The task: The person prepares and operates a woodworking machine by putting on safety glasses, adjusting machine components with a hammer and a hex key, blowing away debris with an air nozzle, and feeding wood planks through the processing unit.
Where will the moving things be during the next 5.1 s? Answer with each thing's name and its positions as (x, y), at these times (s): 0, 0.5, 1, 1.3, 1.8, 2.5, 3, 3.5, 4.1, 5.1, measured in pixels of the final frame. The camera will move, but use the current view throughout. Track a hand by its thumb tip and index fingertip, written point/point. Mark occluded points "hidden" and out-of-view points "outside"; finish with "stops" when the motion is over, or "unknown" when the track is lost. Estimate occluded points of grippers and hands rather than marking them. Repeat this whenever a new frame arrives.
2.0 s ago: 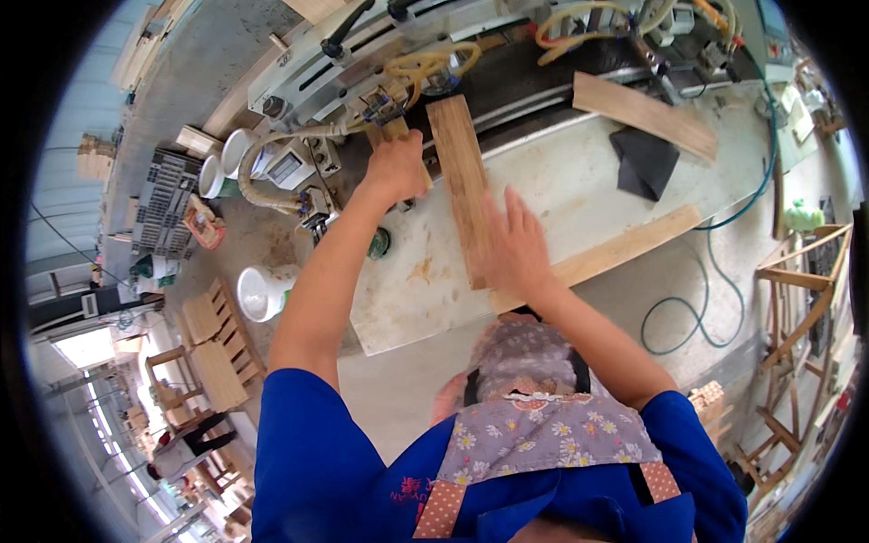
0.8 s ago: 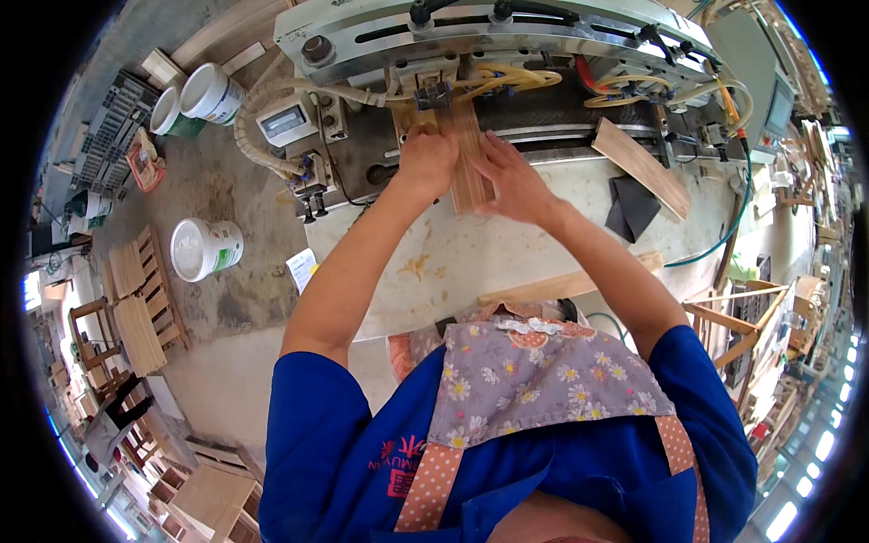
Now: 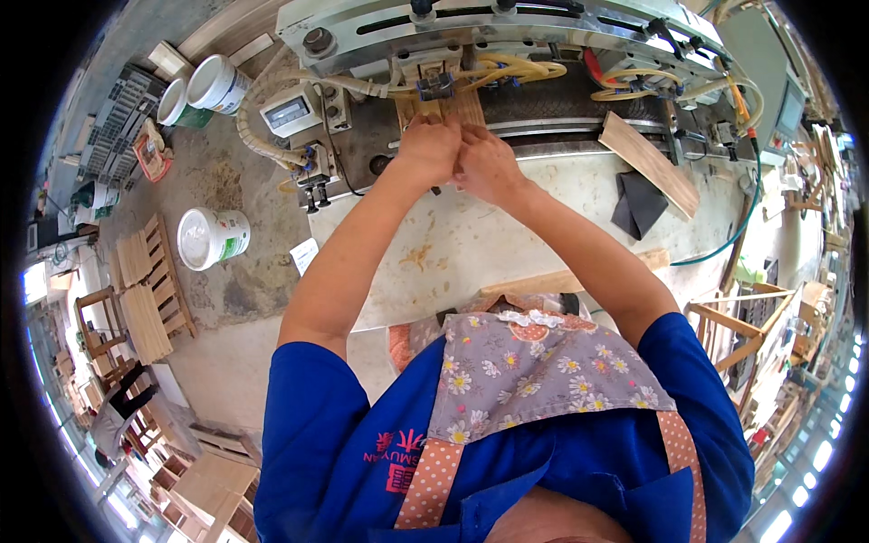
left hand: (447, 168)/(447, 129) (377, 209)/(385, 204) (314, 200)/(326, 204) (315, 206)/(333, 206) (316, 199)/(327, 200) stops
right hand: (449, 176)/(453, 140) (450, 175)/(452, 142) (449, 174)/(456, 143) (448, 176)/(455, 143) (442, 173)/(445, 142) (441, 175)/(435, 151) (441, 165)/(435, 151) (443, 169)/(434, 152) (442, 172)/(434, 155) (446, 170)/(439, 160)

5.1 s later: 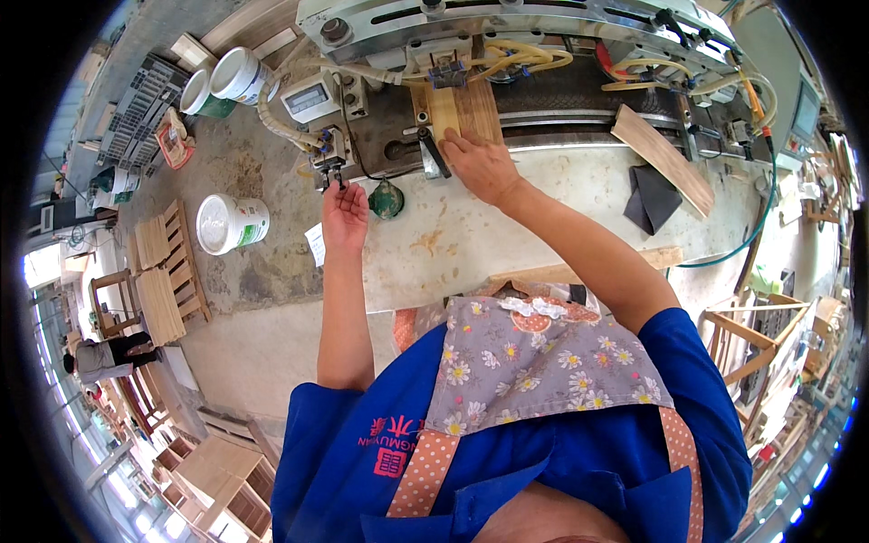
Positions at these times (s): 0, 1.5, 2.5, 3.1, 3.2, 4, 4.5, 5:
left hand: (333, 182)/(344, 184) (344, 178)/(357, 177) (449, 149)/(445, 166) (447, 148)/(444, 164) (447, 148)/(444, 164) (446, 149)/(446, 168) stops

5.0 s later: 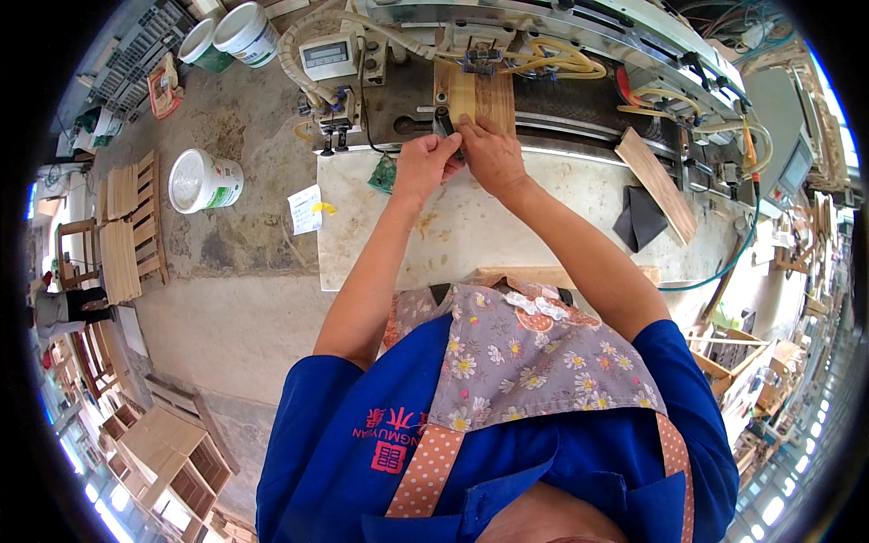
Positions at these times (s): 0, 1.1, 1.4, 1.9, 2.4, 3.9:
wide dark wood plank: (496, 99) (495, 100) (496, 100) (495, 101) (497, 111) (547, 167)
narrow pale wood plank: (463, 98) (463, 98) (463, 99) (462, 98) (465, 107) (516, 178)
left hand: (458, 133)/(455, 155) (457, 133)/(454, 156) (458, 133)/(455, 156) (457, 133)/(455, 155) (454, 133)/(455, 156) (522, 233)/(517, 218)
right hand: (467, 144)/(462, 129) (467, 144)/(461, 128) (468, 144)/(461, 128) (467, 144)/(461, 128) (470, 161)/(467, 149) (535, 229)/(530, 230)

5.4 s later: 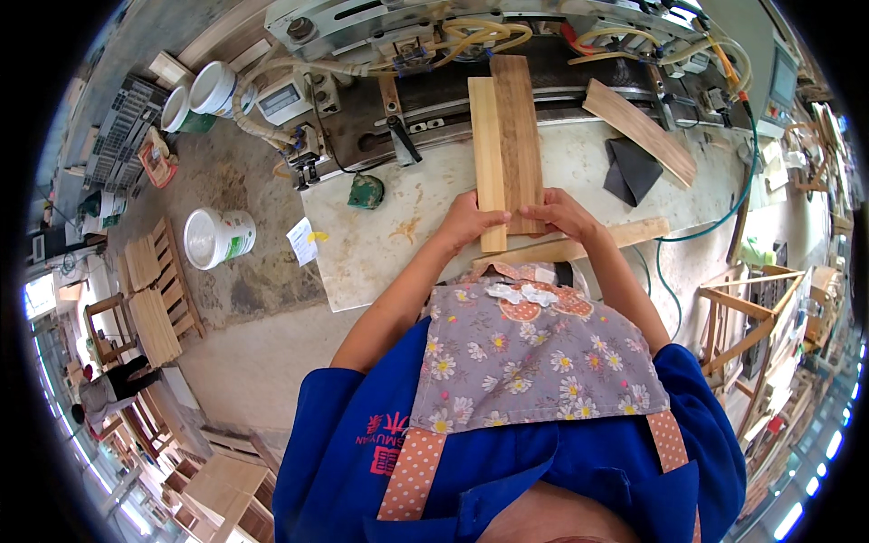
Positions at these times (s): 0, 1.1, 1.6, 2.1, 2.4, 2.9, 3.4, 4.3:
narrow pale wood plank: (487, 162) (483, 159) (464, 156) stops
left hand: (510, 216)/(504, 201) (485, 196)/(477, 193) (445, 171)/(439, 170) (315, 181)/(332, 181) (312, 178)/(327, 172) (315, 175)/(328, 171) (313, 175)/(329, 172) (317, 174)/(337, 173)

